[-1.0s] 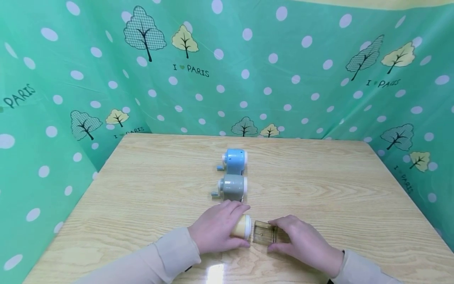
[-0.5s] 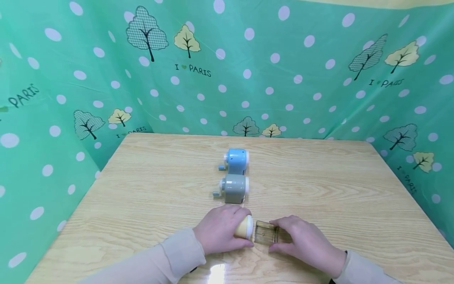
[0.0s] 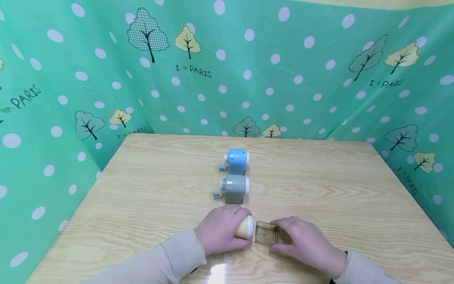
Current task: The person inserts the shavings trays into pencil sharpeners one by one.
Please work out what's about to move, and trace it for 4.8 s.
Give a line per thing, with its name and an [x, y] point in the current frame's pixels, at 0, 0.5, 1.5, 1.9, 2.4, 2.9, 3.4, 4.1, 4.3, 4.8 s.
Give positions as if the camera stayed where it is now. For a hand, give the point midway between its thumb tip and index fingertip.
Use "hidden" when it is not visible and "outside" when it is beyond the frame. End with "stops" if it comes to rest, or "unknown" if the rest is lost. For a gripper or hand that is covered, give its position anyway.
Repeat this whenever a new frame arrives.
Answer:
translucent brown shavings tray: [266, 233] [265, 232] [259, 231] [258, 231] stops
right hand: [268, 239] [267, 238] [258, 234] [256, 234] [253, 234] [250, 234] [248, 234] [247, 234] [247, 235] [251, 236]

